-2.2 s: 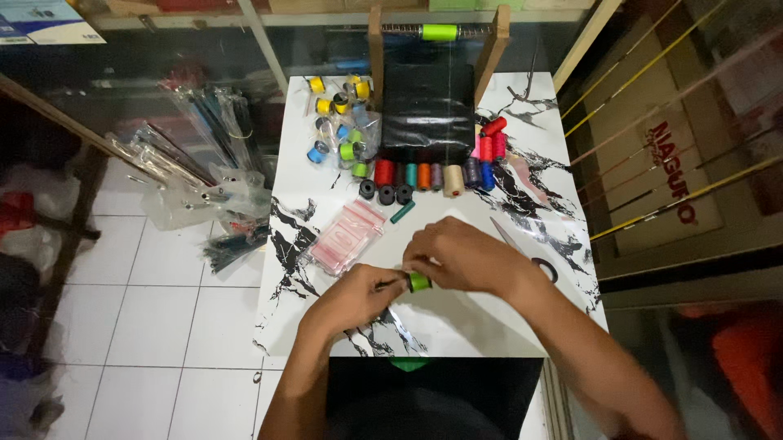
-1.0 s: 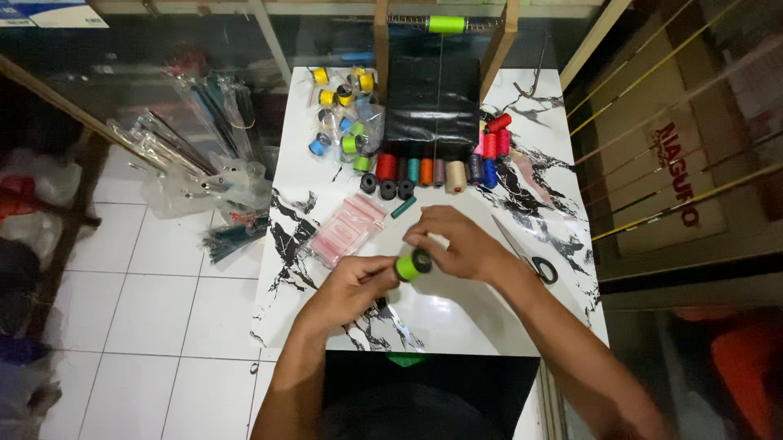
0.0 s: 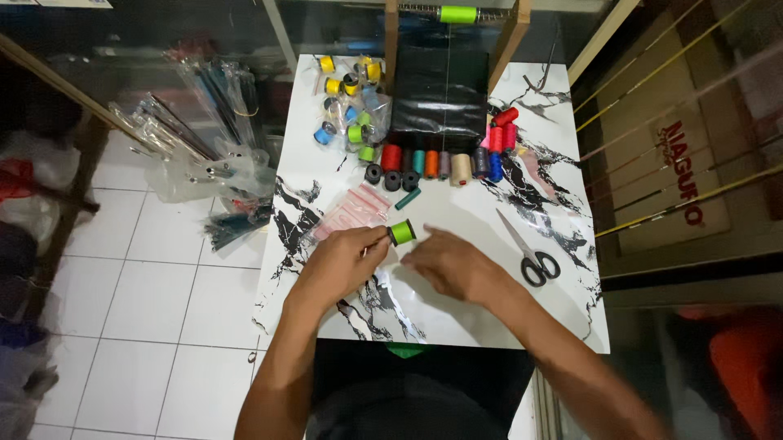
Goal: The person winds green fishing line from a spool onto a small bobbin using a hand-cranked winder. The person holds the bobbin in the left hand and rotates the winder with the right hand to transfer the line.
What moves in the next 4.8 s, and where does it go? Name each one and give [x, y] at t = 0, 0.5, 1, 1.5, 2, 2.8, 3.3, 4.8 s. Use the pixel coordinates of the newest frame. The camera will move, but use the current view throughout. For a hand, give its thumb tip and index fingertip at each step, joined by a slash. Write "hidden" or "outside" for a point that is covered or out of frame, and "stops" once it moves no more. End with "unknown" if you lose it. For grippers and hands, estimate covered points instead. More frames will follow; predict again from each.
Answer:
small black bobbin of green line on a thin rod: [401, 232] [423, 251] [415, 251] [404, 233] [400, 234] [393, 219] [401, 240] [412, 265]
left hand: [387, 242]/[390, 233] [405, 260]/[415, 250] [399, 258]/[406, 251] [389, 248]/[394, 238] [392, 245]/[399, 232] [379, 234]/[387, 221] [395, 250]/[407, 238] [392, 273]/[407, 266]
right hand: [415, 270]/[407, 268] [416, 226]/[406, 227] [415, 243]/[415, 247] [415, 275]/[414, 271] [415, 253]/[415, 258] [415, 260]/[411, 255] [414, 250]/[416, 253] [422, 234]/[419, 247]

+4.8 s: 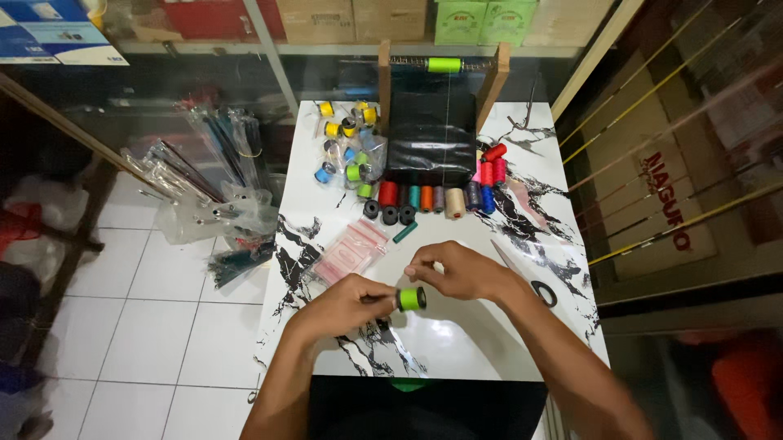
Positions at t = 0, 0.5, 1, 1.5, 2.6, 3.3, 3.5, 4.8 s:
small black bobbin of green line on a thin rod: [410, 298] [394, 269] [395, 266] [412, 285] [387, 259] [400, 279] [408, 286] [395, 271]
left hand: [390, 306]/[405, 299] [379, 281]/[389, 273] [383, 274]/[392, 270] [393, 296]/[406, 285] [375, 267]/[382, 263] [384, 283]/[391, 279] [390, 291]/[402, 285] [384, 282]/[393, 276]
right hand: [418, 268]/[415, 280] [400, 277]/[413, 285] [409, 290]/[404, 291] [419, 269]/[411, 272] [413, 294]/[411, 301] [411, 303]/[411, 311] [419, 260]/[415, 266] [410, 316]/[412, 320]

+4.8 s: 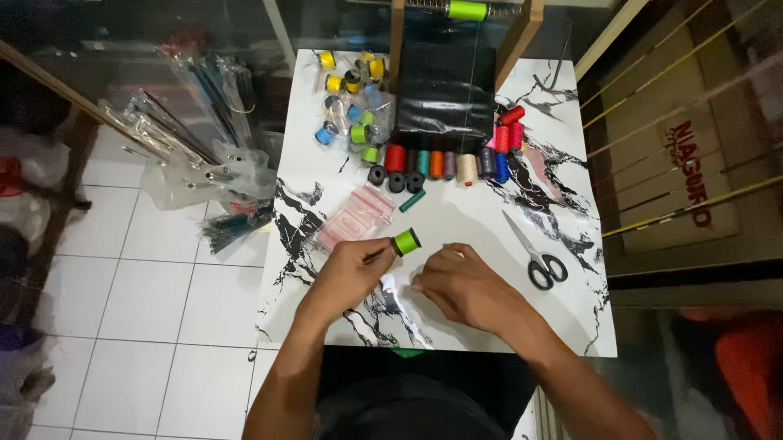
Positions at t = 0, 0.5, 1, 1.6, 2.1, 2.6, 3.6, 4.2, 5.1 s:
small black bobbin of green line on a thin rod: [406, 242] [418, 260] [426, 272] [416, 262] [415, 255] [403, 249] [404, 242] [395, 240] [416, 263]
left hand: [394, 253]/[403, 248] [399, 270]/[413, 263] [403, 275]/[414, 270] [389, 272]/[404, 266] [395, 261]/[405, 262] [386, 256]/[396, 251] [381, 257]/[398, 247] [386, 252]/[399, 240] [394, 272]/[404, 263]
right hand: [420, 289]/[423, 293] [432, 277]/[436, 280] [428, 258]/[434, 269] [430, 251]/[430, 257] [428, 270]/[430, 278] [424, 284]/[425, 289] [427, 273]/[424, 280] [422, 269]/[423, 284] [426, 247]/[427, 257]

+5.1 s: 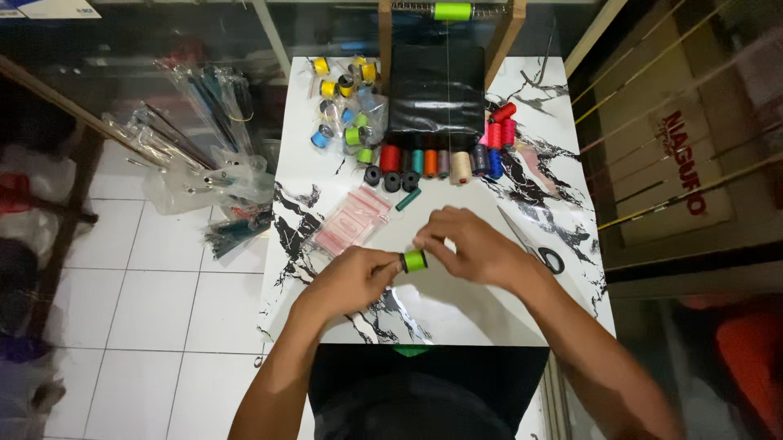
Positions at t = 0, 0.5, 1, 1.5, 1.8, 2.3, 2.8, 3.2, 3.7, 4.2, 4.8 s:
small black bobbin of green line on a thin rod: [414, 260] [406, 255] [409, 248] [423, 298] [398, 236] [408, 247] [428, 274] [403, 260] [392, 247] [388, 234] [390, 234]
left hand: [392, 269]/[402, 260] [385, 266]/[397, 260] [390, 264]/[403, 256] [407, 300]/[420, 304] [388, 256]/[400, 253] [392, 259]/[405, 254] [403, 277]/[417, 277] [384, 267]/[392, 268] [373, 266]/[383, 258] [370, 246]/[380, 237] [374, 244]/[385, 239]
right hand: [421, 243]/[423, 252] [424, 267]/[426, 276] [416, 269]/[424, 277] [418, 254]/[415, 260] [413, 270]/[417, 272] [416, 271]/[412, 273] [417, 243]/[413, 246] [417, 264]/[417, 265] [414, 272]/[417, 277] [408, 282]/[412, 288] [409, 279]/[411, 284]

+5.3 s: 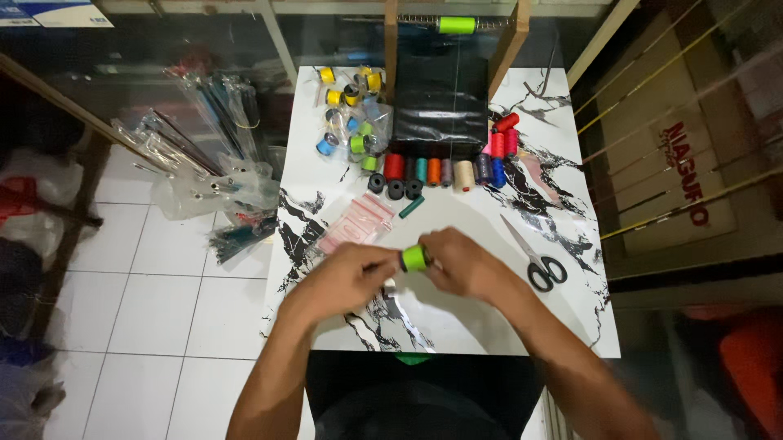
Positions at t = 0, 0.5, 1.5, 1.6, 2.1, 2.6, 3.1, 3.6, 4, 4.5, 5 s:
small black bobbin of green line on a thin rod: [415, 258] [427, 269] [421, 272] [428, 277] [420, 271] [408, 260] [398, 242] [396, 238] [421, 269] [420, 276] [423, 285]
left hand: [391, 269]/[404, 260] [406, 274]/[421, 270] [402, 276]/[408, 269] [407, 286]/[419, 274] [399, 280]/[408, 272] [391, 269]/[397, 262] [378, 255]/[386, 246] [381, 251]/[389, 241] [402, 277]/[412, 265] [395, 282]/[410, 275] [399, 290]/[412, 283]
right hand: [426, 266]/[425, 267] [422, 236]/[417, 240] [418, 255]/[419, 264] [422, 237]/[419, 243] [424, 241]/[419, 248] [420, 262]/[417, 269] [416, 279]/[415, 288] [412, 284]/[414, 293] [419, 243]/[422, 251] [422, 237]/[419, 244] [426, 238]/[417, 241]

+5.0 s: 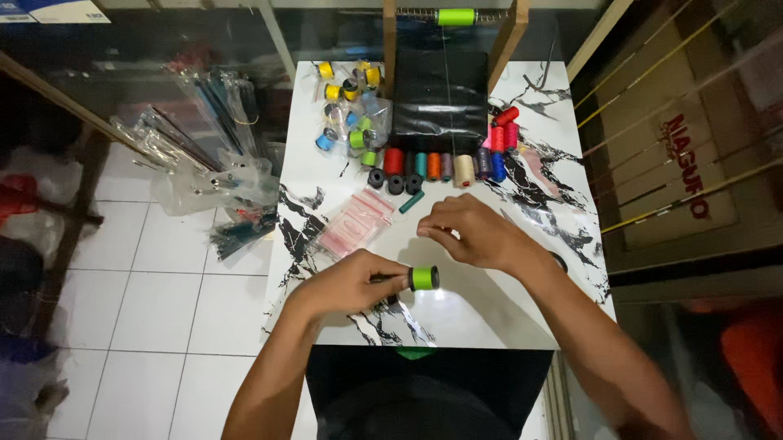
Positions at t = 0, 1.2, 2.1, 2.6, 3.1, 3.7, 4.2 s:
small black bobbin of green line on a thin rod: [423, 279] [428, 278] [429, 288] [413, 235] [446, 271] [423, 261] [411, 232]
left hand: [400, 283]/[412, 277] [405, 283]/[418, 285] [405, 292]/[414, 303] [400, 246]/[413, 248] [426, 280]/[433, 277] [405, 272]/[412, 270] [402, 245]/[407, 237]
right hand: [426, 232]/[417, 235] [429, 248]/[421, 254] [429, 251]/[428, 262] [423, 254]/[428, 278] [452, 250]/[455, 263] [431, 275]/[436, 282] [421, 275]/[423, 280]

